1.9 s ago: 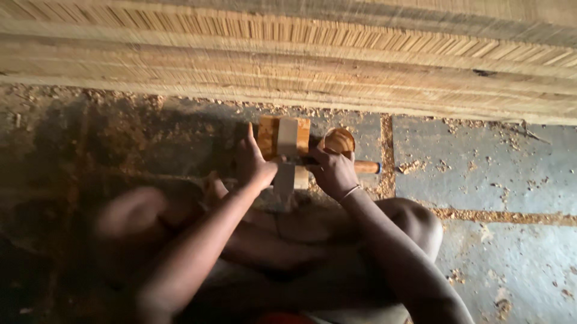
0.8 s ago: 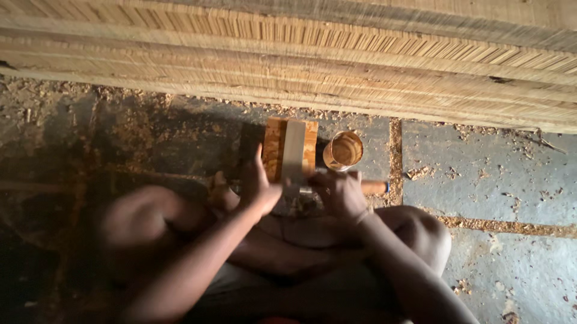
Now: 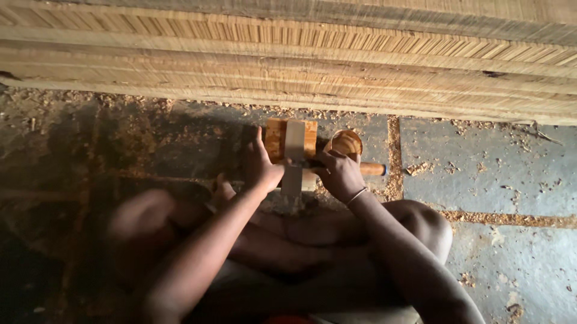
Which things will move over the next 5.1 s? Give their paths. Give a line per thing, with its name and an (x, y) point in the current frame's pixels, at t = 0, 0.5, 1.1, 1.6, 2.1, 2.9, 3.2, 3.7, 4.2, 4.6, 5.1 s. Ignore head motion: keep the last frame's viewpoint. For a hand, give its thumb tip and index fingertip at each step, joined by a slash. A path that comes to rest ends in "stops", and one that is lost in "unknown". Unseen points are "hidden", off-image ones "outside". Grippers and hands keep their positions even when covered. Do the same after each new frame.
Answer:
chisel with wooden handle: (335, 167) (334, 167) (332, 188) (335, 190) (334, 197) (332, 168) (336, 173) (344, 171) (334, 168) (339, 171) (335, 168)
left hand: (288, 161)/(257, 129) (288, 162)/(252, 128) (286, 184)/(254, 149) (289, 187)/(257, 153) (288, 192)/(257, 158) (286, 160)/(251, 131) (288, 166)/(257, 137) (296, 163)/(260, 133) (286, 161)/(254, 130) (289, 163)/(255, 132) (291, 157)/(256, 124)
right hand: (314, 170)/(312, 163) (312, 169)/(312, 161) (314, 194)/(310, 186) (316, 193)/(310, 185) (314, 198)/(311, 191) (309, 170)/(310, 164) (313, 175)/(312, 169) (321, 174)/(320, 165) (312, 172)/(313, 165) (315, 178)/(310, 168) (312, 165)/(312, 161)

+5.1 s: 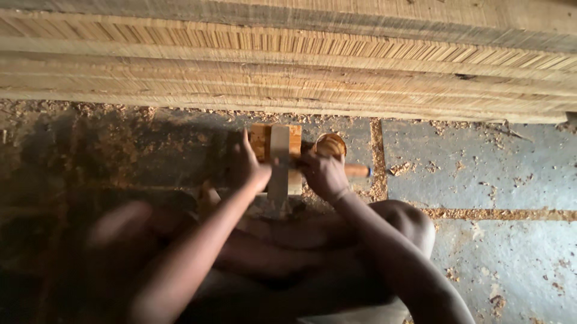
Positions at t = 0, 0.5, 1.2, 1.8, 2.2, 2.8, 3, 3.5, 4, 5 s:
chisel with wooden handle: (321, 167) (322, 177) (323, 168) (325, 191) (321, 169) (324, 188) (325, 161) (326, 171) (316, 177) (301, 193)
left hand: (277, 158)/(240, 126) (279, 176)/(243, 142) (277, 163)/(239, 135) (270, 186)/(239, 149) (272, 167)/(233, 134) (278, 184)/(234, 147) (276, 156)/(232, 123) (262, 166)/(230, 132) (266, 169)/(273, 175) (261, 187)/(265, 204)
right hand: (298, 165)/(298, 161) (304, 183)/(299, 176) (301, 171)/(303, 164) (304, 190)/(302, 188) (300, 171)/(299, 164) (302, 189)/(300, 185) (300, 161)/(301, 154) (313, 169)/(309, 162) (305, 166)/(301, 171) (284, 202)/(281, 185)

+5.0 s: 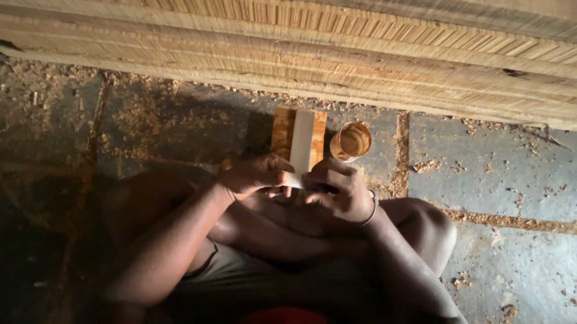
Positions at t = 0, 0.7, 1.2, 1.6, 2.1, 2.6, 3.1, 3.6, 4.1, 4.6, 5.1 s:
chisel with wooden handle: (326, 187) (323, 186) (323, 184) (324, 184) (372, 150) (396, 168) (393, 148) (399, 161) (393, 162) (377, 145) (377, 149)
gray sharpening stone: (301, 148) (301, 148) (301, 148) (301, 148) (301, 148) (308, 151) (289, 139) (298, 138) (294, 147) (289, 149) (291, 151)
left hand: (287, 176)/(287, 194) (281, 175)/(288, 188) (281, 174)/(287, 186) (283, 171)/(292, 186) (290, 159)/(299, 155) (302, 151)/(314, 152) (301, 142)/(286, 120) (315, 138)/(285, 123) (285, 185)/(296, 151) (280, 180)/(283, 163) (284, 191)/(289, 161)
right hand: (307, 194)/(307, 177) (303, 194)/(305, 175) (303, 192)/(305, 175) (305, 192)/(307, 174) (365, 149)/(367, 137) (393, 142)/(395, 131) (384, 144)/(384, 131) (377, 157)/(374, 146) (375, 155)/(367, 147) (352, 146)/(354, 141) (345, 151)/(348, 148)

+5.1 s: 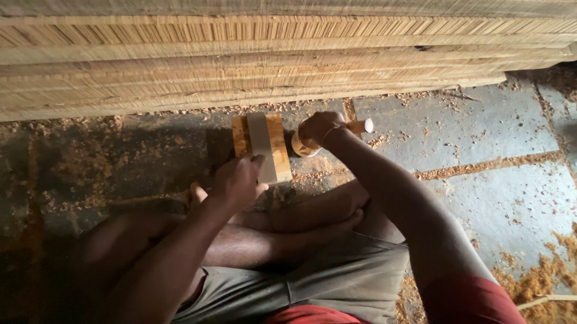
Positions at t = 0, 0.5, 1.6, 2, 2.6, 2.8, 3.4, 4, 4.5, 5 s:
chisel with wooden handle: (335, 131) (340, 130) (308, 155) (311, 156) (313, 158) (314, 155) (315, 160) (307, 123) (308, 139) (306, 132)
left hand: (265, 186)/(262, 157) (267, 182)/(278, 170) (258, 153)/(221, 129) (267, 159)/(227, 134) (272, 162)/(233, 143) (271, 162)/(233, 139) (271, 164)/(227, 134) (266, 121)/(223, 104) (265, 140)/(224, 115) (263, 135)/(225, 120)
right hand: (308, 139)/(310, 137) (318, 134)/(313, 127) (298, 162)/(289, 151) (300, 164)/(290, 153) (300, 164)/(291, 152) (299, 162)/(292, 152) (299, 164)/(291, 154) (290, 124)/(284, 120) (292, 143)/(284, 139) (289, 135)/(283, 132)

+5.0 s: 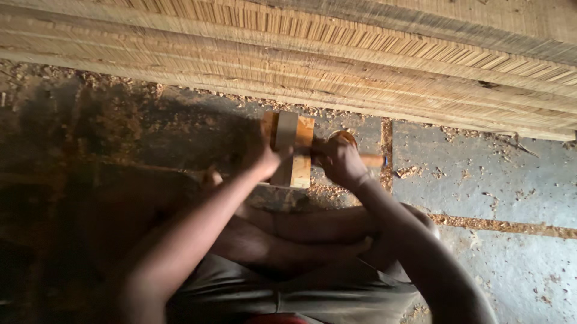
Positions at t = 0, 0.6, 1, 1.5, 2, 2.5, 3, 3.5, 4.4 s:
chisel with wooden handle: (335, 155) (340, 129) (333, 182) (340, 136) (338, 145) (336, 184) (340, 144) (337, 128) (336, 133)
left hand: (291, 148)/(258, 123) (299, 112)/(253, 82) (287, 178)/(250, 140) (298, 121)/(260, 94) (294, 131)/(266, 102) (291, 179)/(264, 134) (290, 129)/(263, 90) (275, 115)/(256, 85) (296, 114)/(258, 91)
right hand: (317, 153)/(312, 148) (321, 128)/(318, 124) (314, 184)/(309, 176) (319, 135)/(316, 129) (321, 141)/(312, 138) (318, 187)/(312, 178) (323, 140)/(314, 133) (314, 124)/(309, 125) (317, 128)/(314, 122)

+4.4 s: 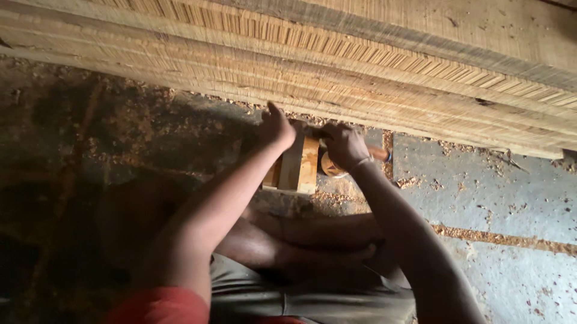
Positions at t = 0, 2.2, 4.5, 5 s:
chisel with wooden handle: (343, 143) (374, 178) (326, 189) (330, 191)
left hand: (304, 123)/(268, 98) outside unknown
right hand: (325, 137)/(322, 132) (382, 159)/(382, 151) (315, 182)/(311, 185) (310, 190)/(315, 174)

